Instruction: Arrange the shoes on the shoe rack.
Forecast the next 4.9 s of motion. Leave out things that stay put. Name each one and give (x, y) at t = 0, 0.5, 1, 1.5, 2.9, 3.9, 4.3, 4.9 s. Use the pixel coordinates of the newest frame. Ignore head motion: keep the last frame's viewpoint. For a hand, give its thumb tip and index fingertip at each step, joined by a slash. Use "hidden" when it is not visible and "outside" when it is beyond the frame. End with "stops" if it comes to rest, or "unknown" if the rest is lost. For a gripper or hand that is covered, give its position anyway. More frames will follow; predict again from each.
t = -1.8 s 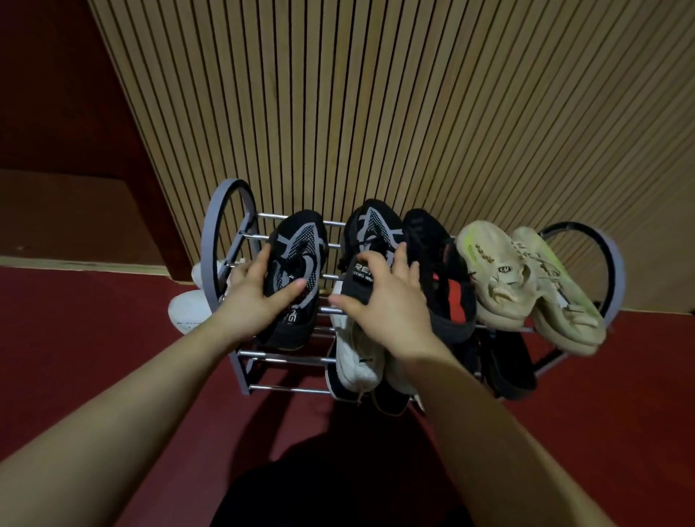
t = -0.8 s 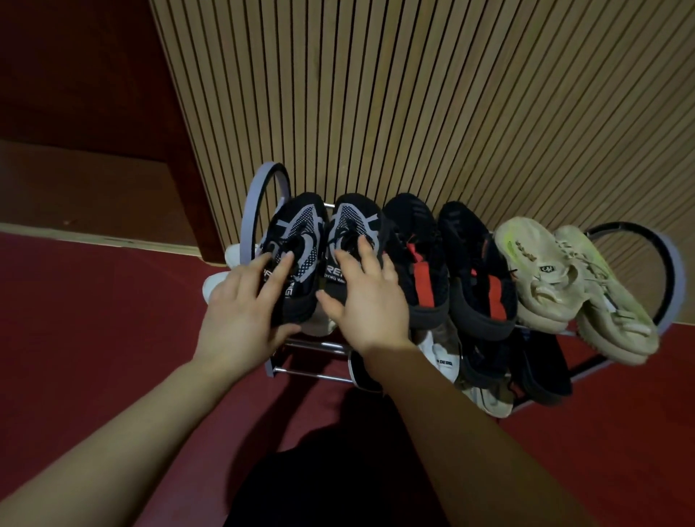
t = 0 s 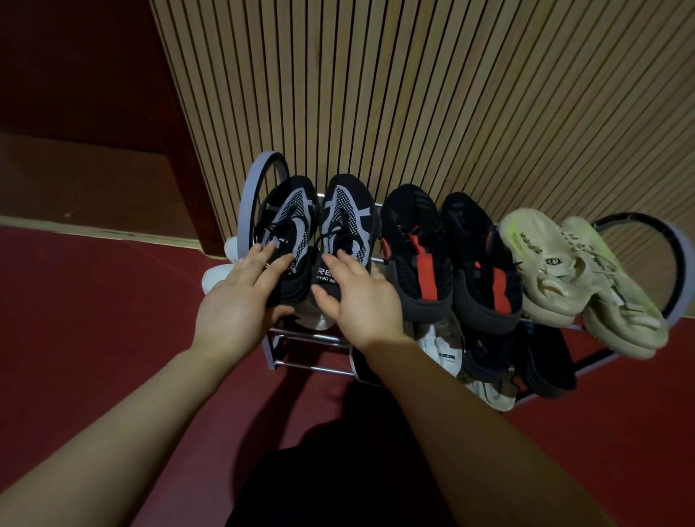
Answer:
white sneaker with green lettering: (218, 279) (218, 279) (218, 279) (218, 279) (218, 279) (218, 279) (218, 279) (230, 342)
left hand: (288, 311)/(285, 257) (290, 305)/(285, 259) (293, 304)/(291, 261) (307, 269)/(280, 222) (314, 370)/(285, 316) (227, 295)/(194, 293) (250, 326)/(212, 318) (285, 350)/(253, 321)
right hand: (315, 284)/(324, 248) (318, 275)/(326, 242) (315, 281)/(328, 245) (327, 284)/(348, 228) (356, 392)/(355, 334) (312, 322)/(332, 283) (317, 330)/(312, 269) (304, 318)/(323, 279)

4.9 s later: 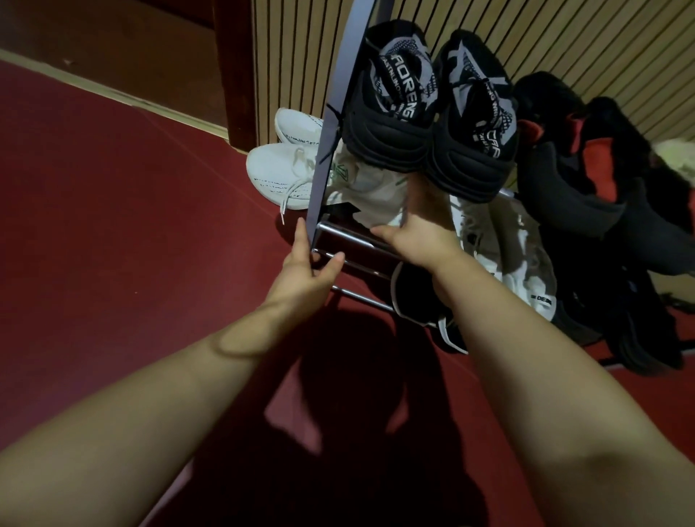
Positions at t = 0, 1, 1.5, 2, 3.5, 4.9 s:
white sneaker with green lettering: (329, 185) (337, 184) (338, 183) (337, 183) (166, 250) (247, 232)
white sneaker with green lettering: (304, 130) (304, 130) (304, 130) (304, 130) (304, 130) (331, 146)
left hand: (342, 255)/(302, 213) (343, 254)/(314, 214) (309, 228)/(303, 206) (274, 164)/(241, 160) (75, 207)/(41, 141) (242, 281)/(200, 210)
right hand: (371, 221)/(401, 177) (382, 232)/(410, 180) (384, 233)/(409, 169) (360, 235)/(396, 215) (179, 269)/(195, 192) (359, 190)/(370, 171)

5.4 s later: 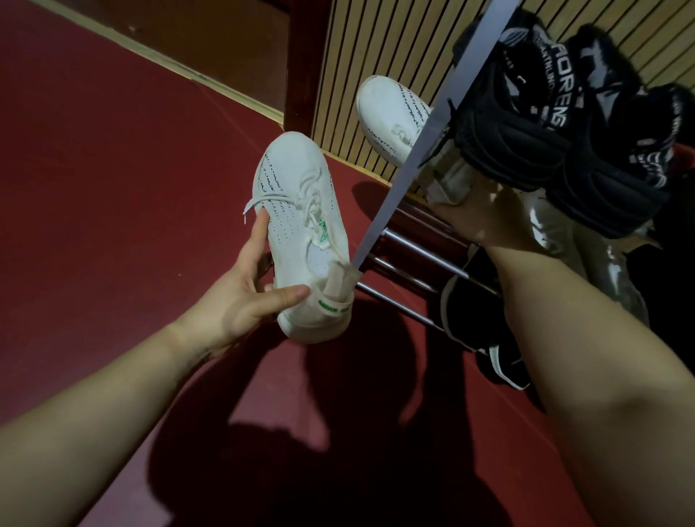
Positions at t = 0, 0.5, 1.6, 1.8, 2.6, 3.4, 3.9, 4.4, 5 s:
white sneaker with green lettering: (305, 236) (319, 305) (433, 243) (431, 238) (420, 222) (427, 203) stops
white sneaker with green lettering: (427, 173) (443, 205) (506, 227) (500, 232) (489, 232) (481, 223) (483, 227) stops
left hand: (310, 296)/(266, 205) (281, 380)/(299, 265) (459, 324)/(419, 224) (441, 314)/(414, 220) (410, 284)/(405, 214) (426, 270)/(414, 198) (419, 263)/(417, 191) (421, 266)/(428, 206) (430, 278)/(429, 209)

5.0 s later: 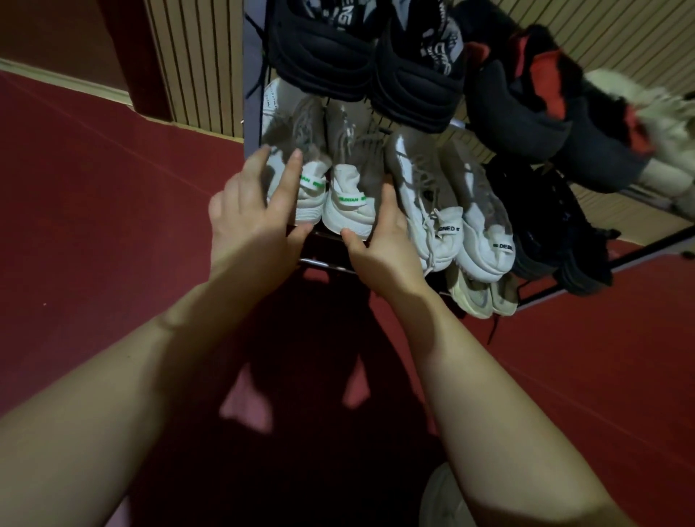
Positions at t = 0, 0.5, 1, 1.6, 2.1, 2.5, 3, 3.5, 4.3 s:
white sneaker with green lettering: (295, 150) (300, 170) stops
left hand: (310, 224)/(289, 156) (395, 247)/(390, 182) (432, 262)/(449, 200) (419, 247)/(437, 188) (524, 277)/(540, 208) (537, 274)/(546, 218) (527, 264)/(528, 218) (531, 268)/(538, 228) (426, 358)/(464, 321)
right hand: (347, 225)/(388, 177) (460, 280)/(461, 223) (472, 291)/(487, 223) (458, 270)/(478, 207) (553, 282)/(585, 244) (575, 277)/(611, 260) (565, 268)/(608, 258) (566, 270)/(603, 264) (520, 309)/(563, 288)

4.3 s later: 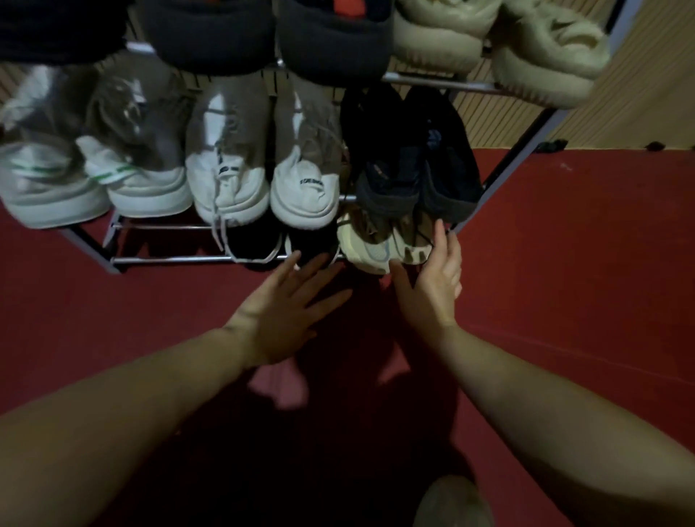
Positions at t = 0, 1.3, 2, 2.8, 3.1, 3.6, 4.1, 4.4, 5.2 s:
black shoe with green stripes: (256, 241) (248, 244) (251, 246) (178, 268) (176, 268) (152, 282) (144, 305) (146, 300) (255, 314)
black shoe with green stripes: (312, 246) (299, 240) (306, 245) (236, 270) (235, 272) (210, 294) (171, 368) (138, 387) (138, 387)
left hand: (306, 335)/(340, 284) (241, 278)/(219, 236) (249, 257)/(242, 240) (177, 318)/(140, 294) (177, 323)/(140, 292) (142, 346)/(134, 310) (72, 390)/(88, 332) (66, 382)/(86, 320) (139, 317)/(162, 287)
right hand: (394, 255)/(440, 219) (274, 271)/(293, 236) (300, 264)/(331, 250) (244, 291)/(267, 283) (243, 296)/(263, 278) (215, 342)/(217, 322) (144, 418)/(157, 403) (172, 419)/(185, 431) (272, 305)/(272, 293)

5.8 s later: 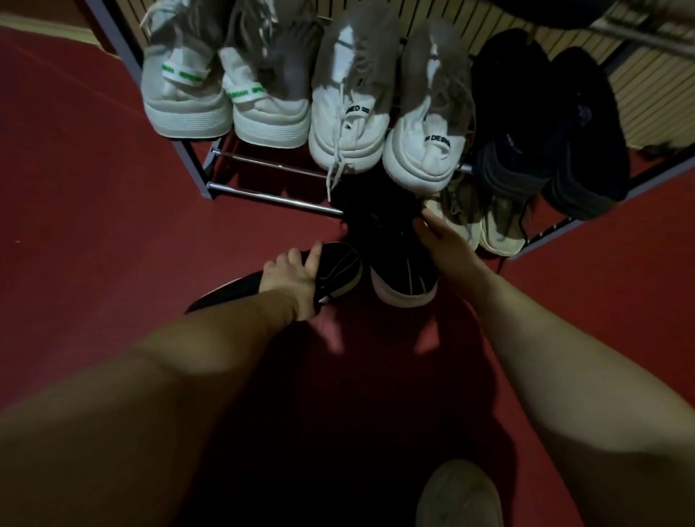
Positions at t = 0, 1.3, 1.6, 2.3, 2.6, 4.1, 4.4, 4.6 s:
black shoe with green stripes: (391, 239) (333, 240) (334, 240) (318, 200) (309, 199) (333, 200) stops
black shoe with green stripes: (282, 285) (252, 220) (255, 216) (256, 187) (264, 190) (274, 187) stops
left hand: (329, 310)/(318, 239) (286, 298)/(235, 227) (285, 292)/(229, 224) (274, 221)/(237, 178) (280, 223)/(246, 177) (418, 253)/(389, 202) (424, 239)/(395, 201) (413, 241)/(387, 199)
right hand: (412, 221)/(413, 207) (299, 315)/(353, 247) (300, 307)/(354, 248) (295, 221)/(348, 180) (291, 231)/(335, 183) (496, 213)/(501, 233) unknown

